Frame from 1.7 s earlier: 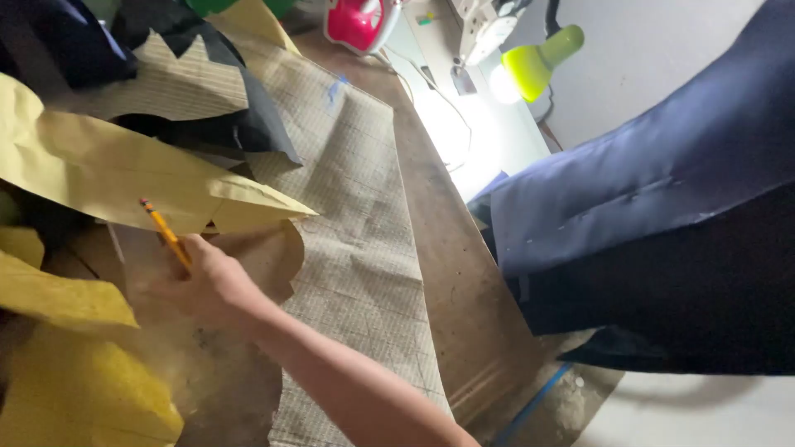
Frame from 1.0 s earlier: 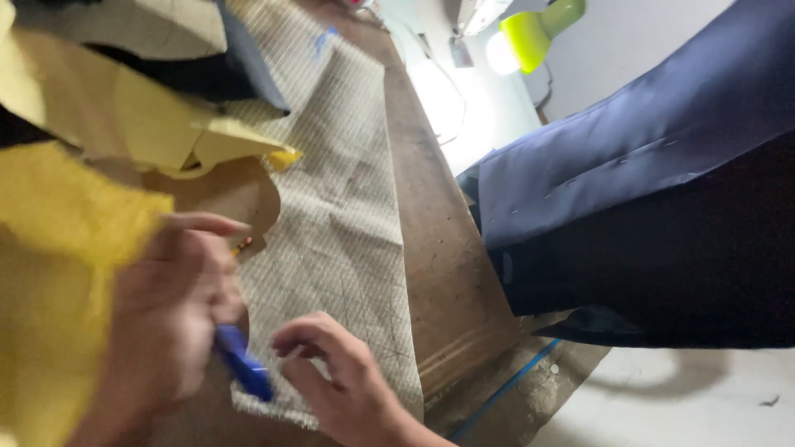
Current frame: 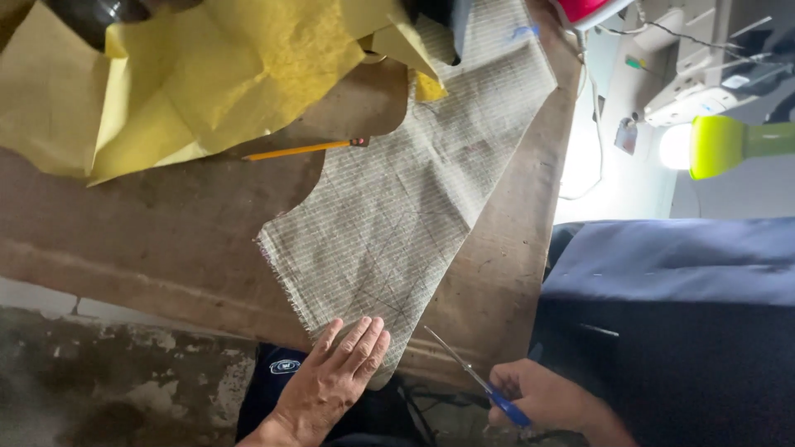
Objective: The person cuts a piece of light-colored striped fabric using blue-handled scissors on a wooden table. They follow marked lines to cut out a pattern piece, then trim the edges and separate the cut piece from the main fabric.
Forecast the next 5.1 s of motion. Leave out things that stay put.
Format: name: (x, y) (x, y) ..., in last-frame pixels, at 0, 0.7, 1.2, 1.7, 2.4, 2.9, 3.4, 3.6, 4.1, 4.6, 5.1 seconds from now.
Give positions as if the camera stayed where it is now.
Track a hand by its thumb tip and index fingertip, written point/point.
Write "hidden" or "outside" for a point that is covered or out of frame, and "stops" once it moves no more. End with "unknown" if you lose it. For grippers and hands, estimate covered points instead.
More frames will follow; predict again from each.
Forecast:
blue-handled scissors: (482, 382) (457, 356) (460, 353) (442, 347) (422, 339) (365, 378) (325, 366) (328, 360) (328, 354) (329, 354) (343, 330)
light striped fabric: (416, 192) (416, 192) (409, 192) (406, 191) (404, 184) (427, 178) stops
left hand: (367, 366)/(385, 332) (354, 372)/(380, 340) (354, 374)/(381, 339) (358, 374)/(382, 340) (350, 349)/(371, 331) (306, 282)/(333, 268) (287, 330)/(347, 270) (291, 328)/(349, 266) stops
right hand: (488, 419)/(495, 408) (466, 395)/(477, 372) (463, 392)/(486, 368) (444, 383)/(468, 359) (419, 379)/(448, 349) (341, 425)/(365, 421) (290, 387)/(305, 390) (292, 377)/(312, 382) (294, 365)/(312, 373) (293, 359)/(314, 379) (310, 336)/(327, 351)

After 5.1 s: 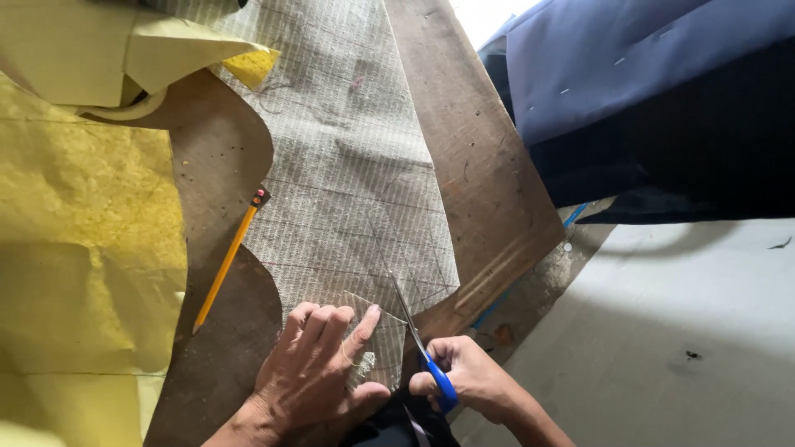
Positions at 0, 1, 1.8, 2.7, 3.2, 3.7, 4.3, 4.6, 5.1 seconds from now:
blue-handled scissors: (424, 351) (416, 334) (410, 313) (405, 292) (467, 395) (518, 427) (471, 368) (470, 353) (471, 353)
light striped fabric: (348, 161) (347, 161) (346, 157) (349, 156) (353, 154) (370, 165) (347, 167) stops
left hand: (390, 393)/(375, 310) (373, 298)/(351, 227) (375, 296)/(349, 226) (375, 295)/(349, 226) (418, 339)/(430, 290) (531, 406)/(522, 339) (412, 339)/(414, 268) stops
right hand: (408, 384)/(431, 380) (397, 358)/(426, 359) (389, 338)/(420, 343) (383, 314)/(413, 314) (437, 408)/(466, 399) (476, 395)/(492, 375) (468, 406)/(482, 399) (462, 389)/(478, 376) (460, 386)/(481, 372)

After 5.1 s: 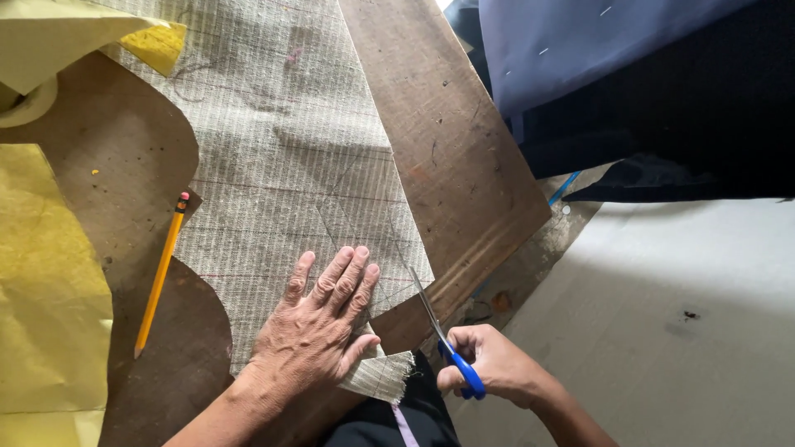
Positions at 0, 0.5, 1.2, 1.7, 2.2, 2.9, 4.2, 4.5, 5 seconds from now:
blue-handled scissors: (447, 348) (447, 346) (437, 329) (436, 332) (433, 333) (425, 325) (403, 283) stops
light striped fabric: (294, 155) (293, 154) (293, 154) (291, 146) (293, 141) (293, 136) (294, 134) (294, 132) (279, 124)
left hand: (380, 338)/(375, 267) (380, 339)/(375, 267) (379, 339)/(373, 266) (375, 245)/(365, 174) (376, 247)/(364, 174) (374, 247)/(364, 174) (371, 236)/(362, 171) (368, 235)/(359, 169) (365, 183)/(363, 120)
right hand: (435, 383)/(457, 368) (426, 381)/(462, 372) (416, 360)/(445, 354) (415, 358)/(439, 354) (402, 336)/(412, 337) (399, 329)/(397, 325) (366, 284)/(374, 291) (366, 281)/(378, 295) (371, 284)/(385, 295)

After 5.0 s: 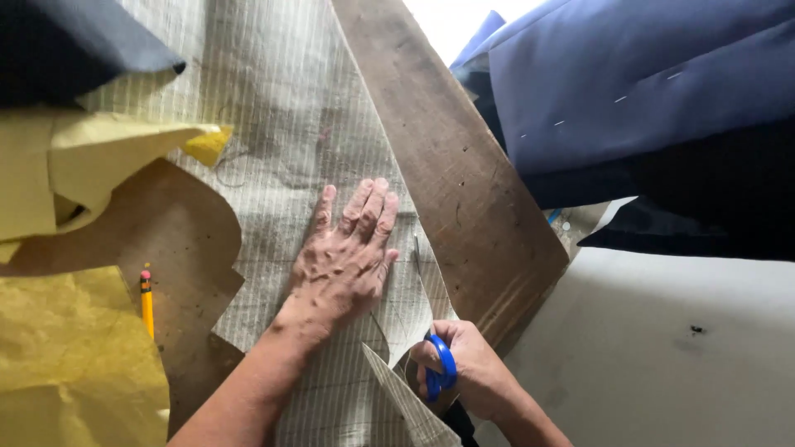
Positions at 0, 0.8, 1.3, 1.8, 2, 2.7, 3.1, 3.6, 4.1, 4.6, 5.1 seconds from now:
blue-handled scissors: (435, 348) (434, 346) (427, 333) (427, 327) (430, 309) (487, 247) (481, 238) (481, 234) (479, 236) (520, 249) (412, 281)
light striped fabric: (317, 205) (315, 203) (317, 201) (315, 208) (309, 194) (321, 212) (321, 213) (319, 212) (319, 212) (318, 234) (297, 316)
left hand: (400, 255)/(396, 196) (399, 252)/(399, 196) (400, 251)/(399, 197) (399, 252)/(398, 198) (398, 253)/(397, 197) (411, 280)/(343, 236) (411, 280)/(351, 231) (411, 281)/(350, 231) (412, 280)/(350, 231) (404, 305)/(318, 277) (374, 386)/(292, 363)
right hand: (409, 352)/(424, 363) (406, 341)/(416, 357) (397, 329)/(403, 341) (396, 317)/(410, 336) (415, 321)/(421, 334) (499, 283)/(515, 247) (496, 274)/(509, 235) (495, 270)/(507, 232) (490, 271)/(506, 240) (544, 286)/(550, 261) (446, 310)/(454, 294)

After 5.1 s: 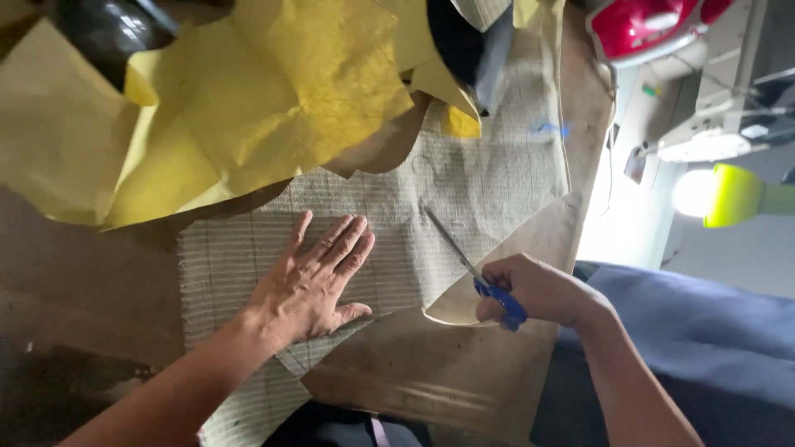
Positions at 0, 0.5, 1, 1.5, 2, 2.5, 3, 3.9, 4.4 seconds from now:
blue-handled scissors: (479, 278) (457, 374) (452, 391) (430, 354) (420, 361) (445, 355) (465, 310) stops
light striped fabric: (410, 217) (401, 228) (402, 233) (401, 230) (402, 228) (401, 228) (391, 227) stops
left hand: (372, 311)/(373, 233) (378, 316)/(371, 284) (381, 312)/(373, 283) (384, 310)/(373, 280) (386, 311)/(374, 279) (371, 313)/(376, 280) (393, 346)/(380, 287) stops
right hand: (473, 318)/(492, 312) (450, 401)/(463, 408) (449, 416)/(463, 427) (422, 369)/(431, 383) (401, 372)/(416, 382) (442, 375)/(439, 384) (458, 344)/(474, 323) (461, 344)/(478, 318) (459, 345)/(481, 320)

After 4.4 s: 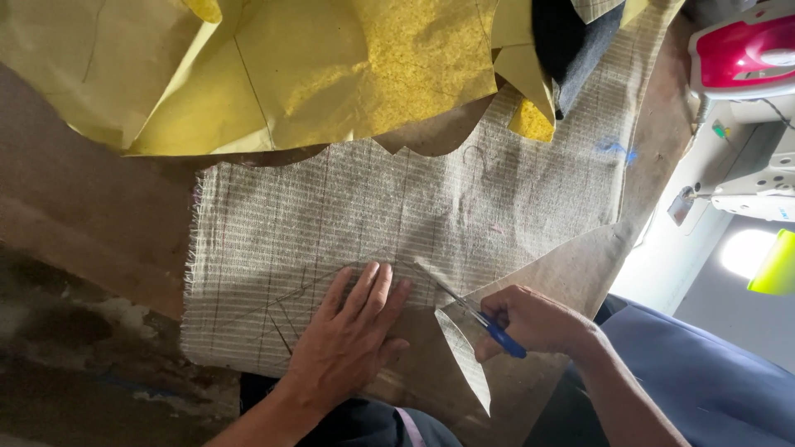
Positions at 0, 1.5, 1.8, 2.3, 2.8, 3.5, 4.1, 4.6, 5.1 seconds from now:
blue-handled scissors: (482, 319) (463, 303) (462, 300) (498, 344) (316, 356) (315, 308) (320, 333) (475, 418) (506, 383)
small striped fabric pattern piece: hidden hidden hidden hidden hidden (369, 291) (369, 291) (382, 300) (381, 364)
left hand: (408, 344)/(408, 281) (410, 345)/(408, 283) (411, 349)/(408, 284) (391, 338)/(403, 281) (322, 281)/(343, 228) (318, 264)/(342, 226) (321, 265)/(343, 230) (356, 318)/(392, 265) (334, 365)/(365, 304)
right hand: (473, 358)/(500, 336) (452, 346)/(487, 318) (450, 344)/(489, 313) (478, 387)/(501, 378) (305, 371)/(280, 384) (306, 295)/(278, 324) (295, 334)/(282, 349) (438, 414)/(451, 440) (490, 421)/(501, 419)

